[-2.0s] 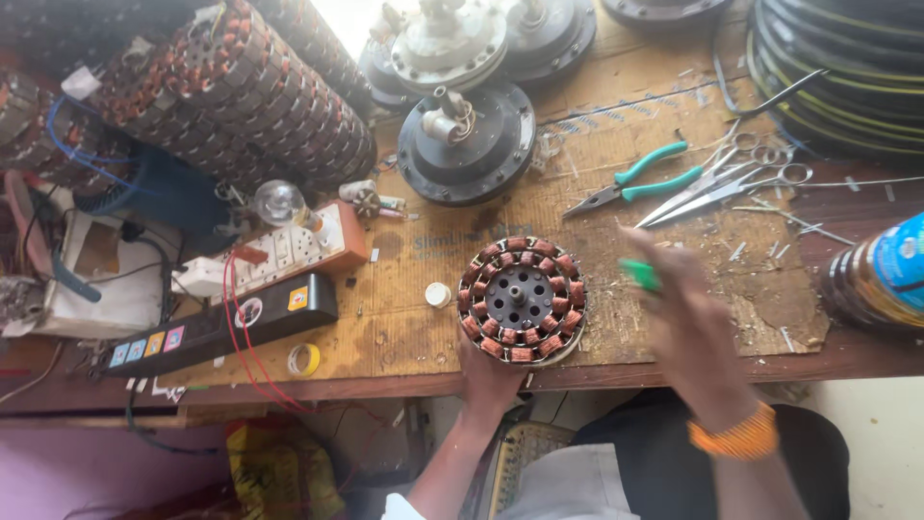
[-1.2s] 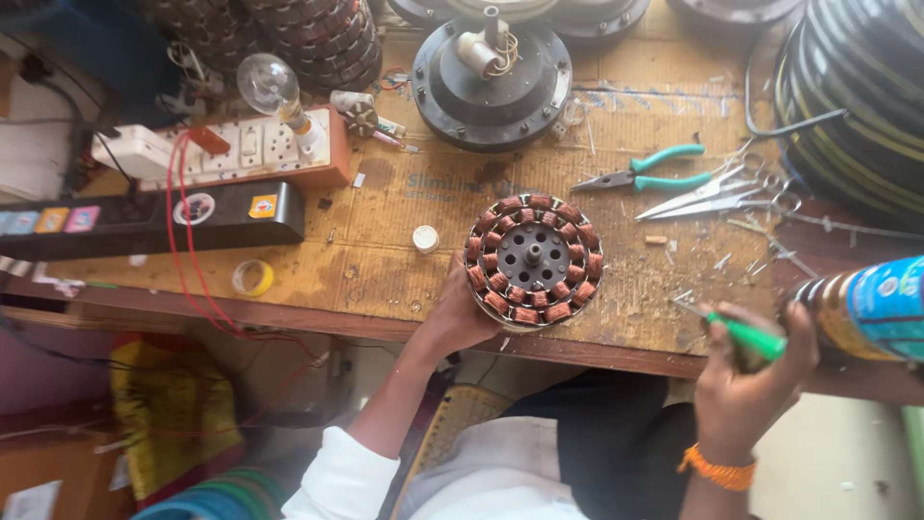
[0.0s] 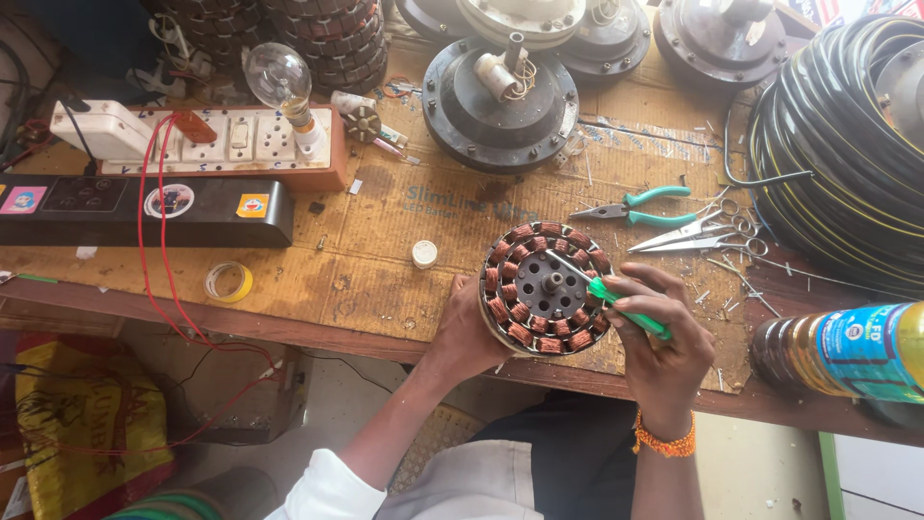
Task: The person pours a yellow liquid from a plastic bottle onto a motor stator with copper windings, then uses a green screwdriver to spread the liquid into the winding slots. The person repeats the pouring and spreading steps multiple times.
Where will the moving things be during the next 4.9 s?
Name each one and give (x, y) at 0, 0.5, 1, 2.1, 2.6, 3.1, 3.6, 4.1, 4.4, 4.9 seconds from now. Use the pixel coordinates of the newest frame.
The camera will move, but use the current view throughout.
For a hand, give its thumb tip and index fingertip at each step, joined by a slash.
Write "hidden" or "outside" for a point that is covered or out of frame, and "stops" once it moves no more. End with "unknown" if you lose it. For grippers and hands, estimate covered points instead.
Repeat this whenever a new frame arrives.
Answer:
green screwdriver: (609, 296) (595, 293) (597, 293) (588, 288) (609, 300) (596, 310) (591, 299) (566, 309) (618, 291) (601, 303)
right hand: (602, 308)/(618, 301) (593, 309)/(599, 296) (593, 306)/(601, 293) (583, 294)/(600, 300) (604, 309)/(619, 316) (582, 318)/(594, 320) (581, 302)/(591, 298) (549, 298)/(550, 299) (608, 297)/(629, 284) (591, 311)/(605, 303)

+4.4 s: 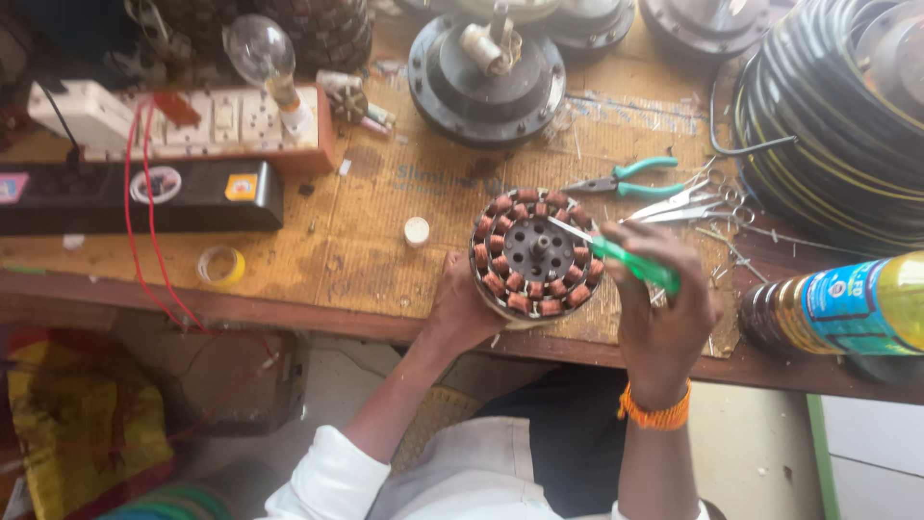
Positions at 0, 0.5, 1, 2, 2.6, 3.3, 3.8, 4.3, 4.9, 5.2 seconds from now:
green screwdriver: (614, 253) (596, 266) (606, 284) (608, 273) (610, 267) (572, 255) (571, 245) (573, 214) (552, 223) (572, 230)
right hand: (603, 261)/(624, 246) (587, 275)/(601, 266) (596, 299)/(609, 294) (599, 278)/(615, 273) (598, 273)/(611, 265) (573, 252)/(602, 246) (585, 223)/(594, 234) (585, 186)/(587, 191) (555, 203)/(572, 210) (581, 200)/(583, 208)

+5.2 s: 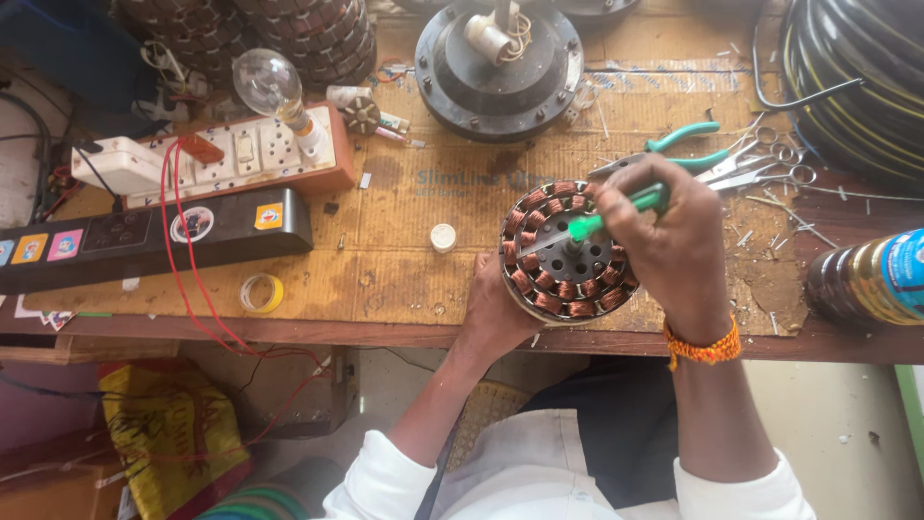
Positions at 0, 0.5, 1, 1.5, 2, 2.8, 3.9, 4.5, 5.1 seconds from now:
motor stator with copper windings: (570, 250) (568, 252) (566, 248) (568, 252) (571, 250) (567, 253) (574, 263) (590, 273) (585, 279)
green screwdriver: (593, 222) (579, 255) (591, 237) (606, 274) (622, 285) (757, 314) (665, 310) (651, 297) (629, 297)
left hand: (569, 304)/(557, 262) (566, 308)/(551, 265) (567, 307)/(551, 271) (568, 307)/(551, 272) (568, 306)/(553, 273) (565, 304)/(560, 272) (555, 310)/(563, 282) (604, 318)/(587, 290) (606, 320)/(591, 287)
right hand: (600, 189)/(604, 196) (594, 219)/(605, 225) (603, 208)/(606, 216) (614, 259)/(630, 265) (646, 263)/(644, 274) (794, 330)/(794, 322) (667, 331)/(696, 305) (643, 308)/(680, 292) (624, 311)/(657, 297)

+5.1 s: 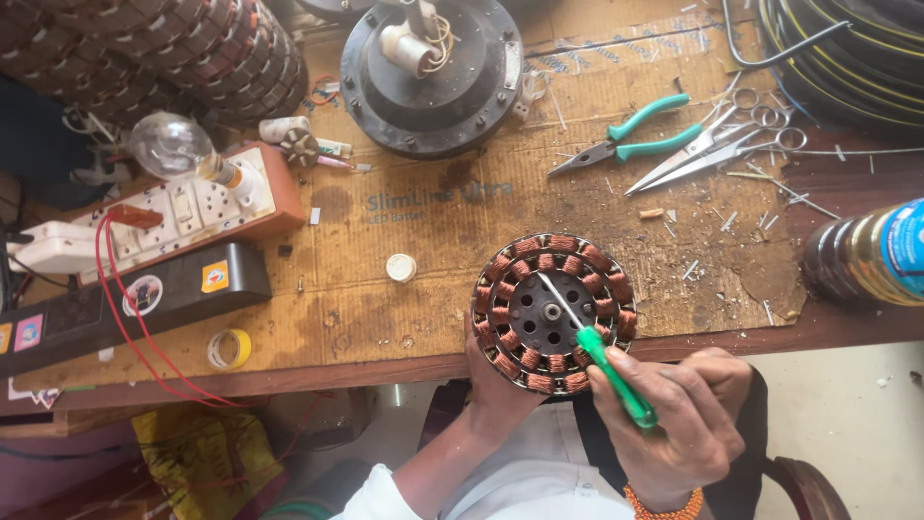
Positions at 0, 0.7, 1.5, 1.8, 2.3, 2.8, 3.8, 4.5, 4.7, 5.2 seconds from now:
green screwdriver: (595, 348) (591, 361) (615, 348) (604, 360) (611, 350) (623, 308) (552, 361) (668, 328) (630, 311) (604, 326)
right hand: (591, 362)/(624, 349) (571, 367)/(605, 359) (597, 362)/(633, 345) (589, 373)/(625, 353) (602, 369)/(635, 350) (626, 329)/(644, 298) (531, 369)/(552, 342) (688, 356)/(704, 321) (636, 330)/(664, 295) (596, 338)/(618, 309)

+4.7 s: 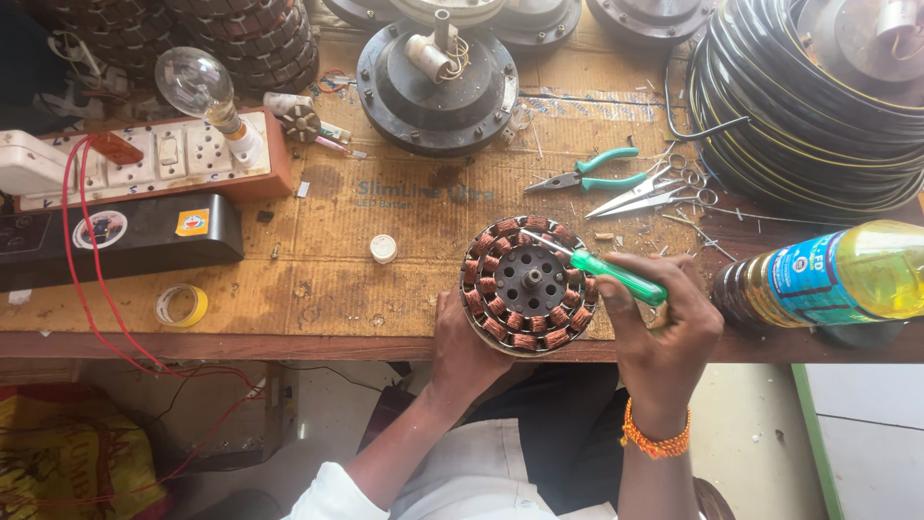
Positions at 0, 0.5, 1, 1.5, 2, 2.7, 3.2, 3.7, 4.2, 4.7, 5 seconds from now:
green screwdriver: (592, 266) (573, 274) (560, 274) (555, 280) (590, 275) (603, 281) (599, 272) (568, 287) (579, 290) (599, 293) (588, 283)
right hand: (596, 278)/(617, 256) (565, 285)/(585, 259) (557, 295)/(575, 269) (550, 295)/(569, 270) (592, 286)/(613, 261) (605, 299)/(625, 280) (600, 295)/(621, 270) (563, 307)/(585, 284) (572, 309)/(597, 287) (591, 311)/(619, 287) (584, 304)/(610, 275)

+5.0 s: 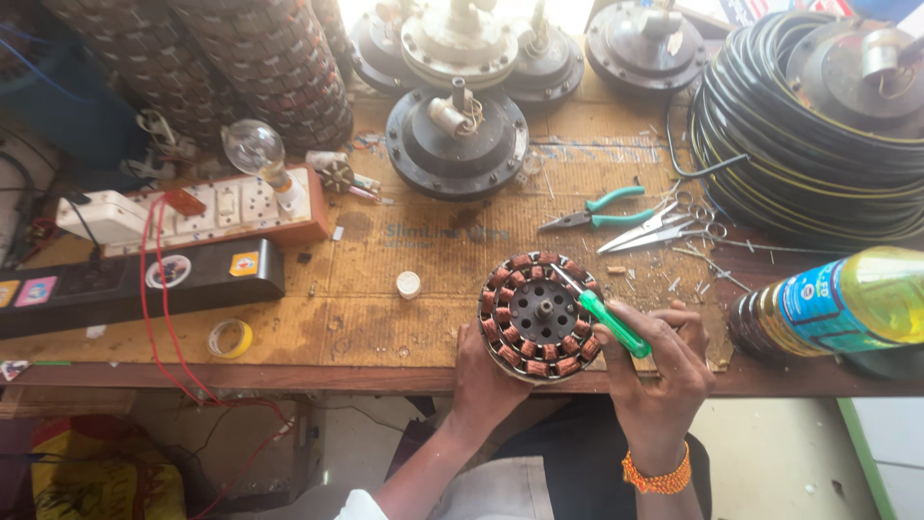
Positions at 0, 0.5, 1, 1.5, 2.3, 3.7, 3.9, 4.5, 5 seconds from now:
green screwdriver: (598, 309) (557, 315) (543, 339) (601, 319) (597, 293) (614, 334) (614, 332) (609, 320) (598, 324)
left hand: (544, 354)/(531, 330) (544, 354)/(534, 327) (545, 355)/(530, 331) (547, 354)/(532, 334) (545, 354)/(531, 334) (526, 366)/(531, 339) (523, 363)/(530, 334) (544, 359)/(544, 340) (544, 358)/(545, 334)
right hand: (596, 329)/(617, 300) (546, 331)/(566, 308) (546, 346)/(570, 338) (590, 327)/(619, 325) (580, 300)/(610, 286) (597, 343)/(622, 329) (598, 341)/(624, 326) (595, 330)/(619, 310) (585, 333)/(609, 312)

